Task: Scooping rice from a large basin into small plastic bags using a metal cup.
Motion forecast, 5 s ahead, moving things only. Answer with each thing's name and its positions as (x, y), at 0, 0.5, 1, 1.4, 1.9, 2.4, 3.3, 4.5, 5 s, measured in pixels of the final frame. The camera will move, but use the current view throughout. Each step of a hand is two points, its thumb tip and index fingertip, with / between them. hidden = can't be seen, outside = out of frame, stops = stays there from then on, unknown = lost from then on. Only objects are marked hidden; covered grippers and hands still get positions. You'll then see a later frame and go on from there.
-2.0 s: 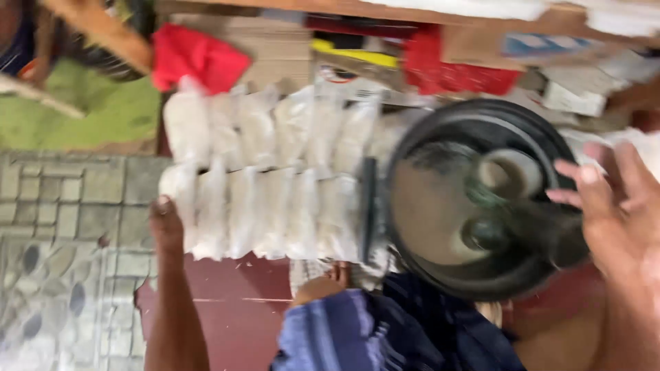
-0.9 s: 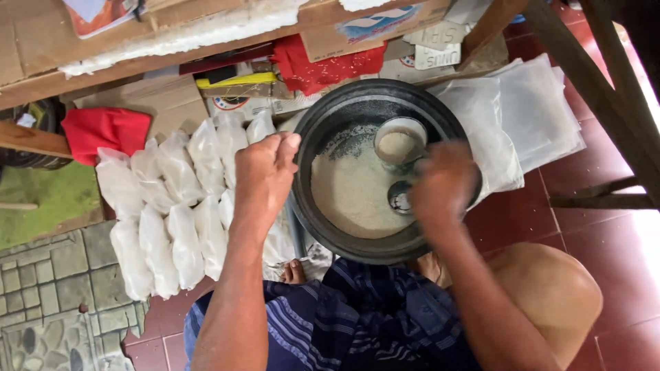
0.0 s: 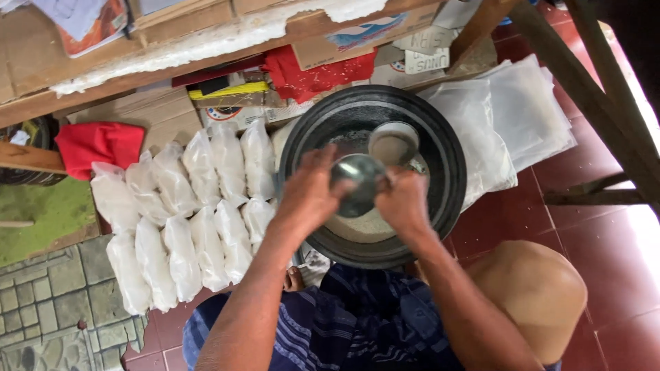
tall steel measuring cup: (357, 184) (264, 149) (260, 149) (257, 146) (253, 149) (257, 162) (266, 165) (266, 153) (235, 144)
green and white enamel mug: (394, 147) (394, 153) (365, 163) (369, 145) (364, 139) stops
small metal cup: (392, 204) (392, 204) (392, 204) (392, 204) (392, 204) (392, 204) (392, 204) (329, 170) (328, 171)
left hand: (340, 182)/(331, 151) (231, 152)/(251, 164) (224, 157)/(229, 152) (221, 155)/(234, 155) (212, 156)/(228, 159) (211, 157)/(227, 162) (222, 154)/(234, 155) (216, 160)/(232, 163) (211, 171)/(222, 158)
right hand: (383, 182)/(379, 180) (405, 154)/(421, 160) (390, 167)/(391, 177) (390, 158)/(387, 163) (354, 176)/(355, 171) (333, 173)/(331, 168) (321, 204)/(319, 200) (335, 182)/(335, 182) (380, 167)/(375, 167)

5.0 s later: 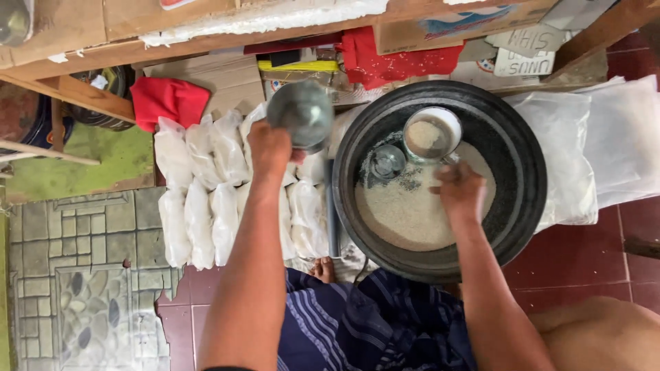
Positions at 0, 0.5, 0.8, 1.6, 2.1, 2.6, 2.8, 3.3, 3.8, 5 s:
tall steel measuring cup: (300, 115) (295, 153) (295, 154) (287, 120) (293, 128) stops
green and white enamel mug: (432, 135) (432, 135) (432, 135) (430, 138) (451, 173) (504, 124) (511, 132) (518, 118) (520, 122) (475, 166)
left hand: (278, 141)/(289, 129) (280, 157)/(271, 169) (280, 127)/(273, 144) (319, 132)/(314, 151) (362, 170)/(362, 175) (441, 182)/(424, 157) (450, 168)/(431, 139) (445, 190)/(442, 191) (461, 190)/(463, 183) (391, 183)/(378, 177)
right hand: (451, 167)/(445, 166) (476, 191)/(479, 186) (458, 177)/(465, 168) (445, 161)/(448, 167) (481, 185)/(485, 187) (534, 158)/(538, 166) (549, 155)/(552, 166) (556, 147)/(554, 157) (557, 145)/(556, 158) (483, 188)/(485, 202)

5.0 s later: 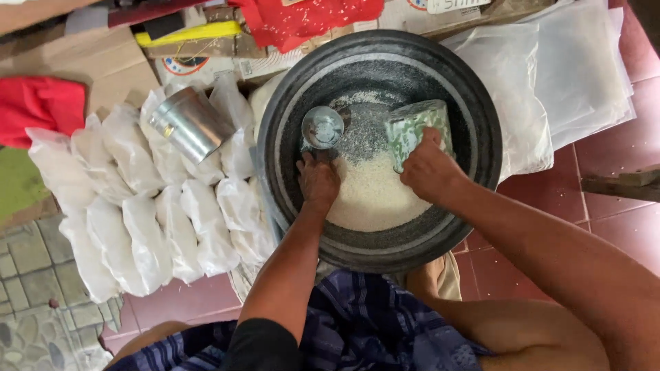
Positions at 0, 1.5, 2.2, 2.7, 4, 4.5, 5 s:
green and white enamel mug: (417, 134) (381, 198) (388, 145) (372, 129) (372, 129) (381, 136) (403, 175)
small metal cup: (323, 128) (323, 128) (323, 128) (323, 128) (323, 128) (324, 137) (336, 154)
left hand: (335, 162)/(321, 156) (324, 184)/(333, 186) (369, 204)/(373, 194) (332, 164)/(316, 155) (315, 136)/(311, 140) (310, 145)/(311, 147) (320, 143)/(327, 152)
right hand: (427, 158)/(431, 172) (400, 189)/(405, 184) (415, 139)/(415, 138) (418, 153)/(419, 162) (423, 148)/(428, 145) (408, 140)/(413, 145) (430, 177)/(437, 193)

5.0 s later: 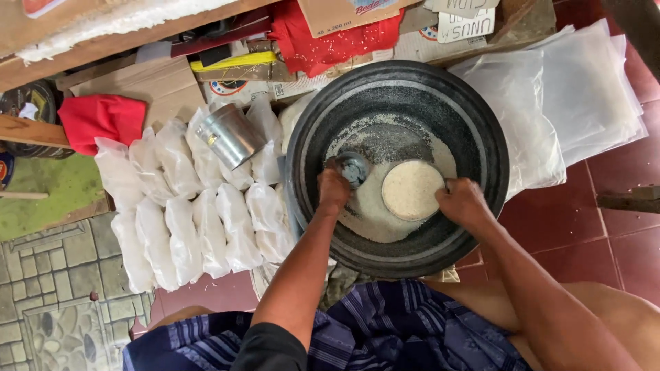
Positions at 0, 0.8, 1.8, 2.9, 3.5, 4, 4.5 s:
green and white enamel mug: (414, 190) (434, 164) (433, 148) (440, 150) (441, 156) (449, 152) (452, 146)
small metal cup: (352, 170) (374, 169) stops
left hand: (337, 160)/(343, 168) (331, 171)/(335, 165) (322, 207)/(290, 192) (318, 209)/(288, 193) (302, 208)/(299, 193) (316, 210)/(291, 190) (316, 213)/(292, 192)
right hand: (440, 192)/(447, 207) (465, 152)/(477, 164) (460, 130)/(468, 133) (460, 131)/(474, 130) (462, 132)/(483, 137) (461, 129)/(490, 139) (461, 120)/(492, 121)

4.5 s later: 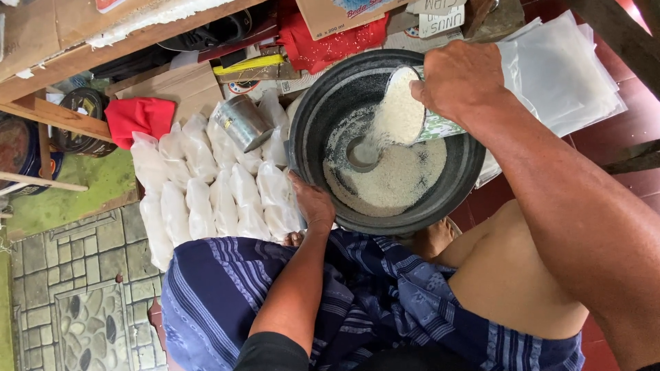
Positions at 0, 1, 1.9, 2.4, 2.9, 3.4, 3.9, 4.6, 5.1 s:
green and white enamel mug: (416, 108) (412, 109) (412, 111) (416, 107) (410, 109) (413, 106) (401, 109) (402, 106) (394, 107)
right hand: (421, 87)/(446, 86) (408, 99)/(441, 96) (407, 101)/(439, 93) (408, 95)/(441, 84) (404, 101)/(436, 90) (406, 96)/(438, 83) (395, 100)/(425, 86) (397, 94)/(427, 84) (390, 100)/(418, 85)

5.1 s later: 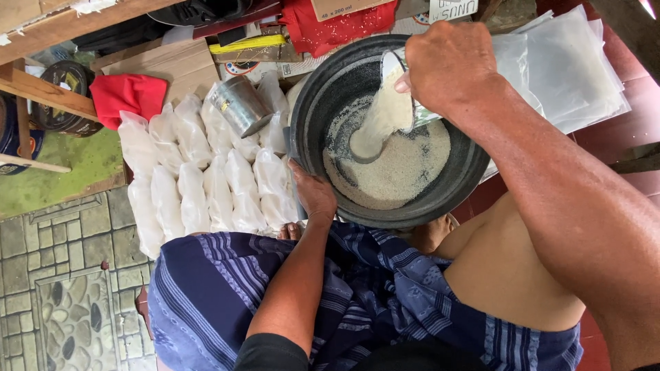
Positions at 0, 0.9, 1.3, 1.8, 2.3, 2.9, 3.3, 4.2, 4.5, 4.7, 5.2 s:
green and white enamel mug: (410, 93) (418, 87) (430, 105) (425, 117) stops
gray plastic pipe: hidden hidden hidden hidden (292, 156) (267, 148) (352, 174) (386, 140) (378, 158) (377, 159) (285, 137)
left hand: (313, 178)/(287, 161) (314, 180)/(287, 161) (314, 179)/(288, 162) (313, 178)/(286, 160) (298, 183)/(292, 179) (258, 187)/(258, 176) (333, 185)/(347, 163) (320, 186)/(287, 158) (321, 185)/(287, 160) (319, 185)/(286, 159) (305, 143)/(286, 137)
right hand: (403, 85)/(434, 71) (427, 81)/(450, 76) (451, 98)/(461, 101) (437, 131)/(440, 137) (449, 128)/(451, 132) (432, 111)/(437, 112) (376, 179)/(363, 166) (390, 161)/(400, 145) (387, 173)/(386, 155) (387, 173)/(386, 155) (322, 186)/(310, 163)

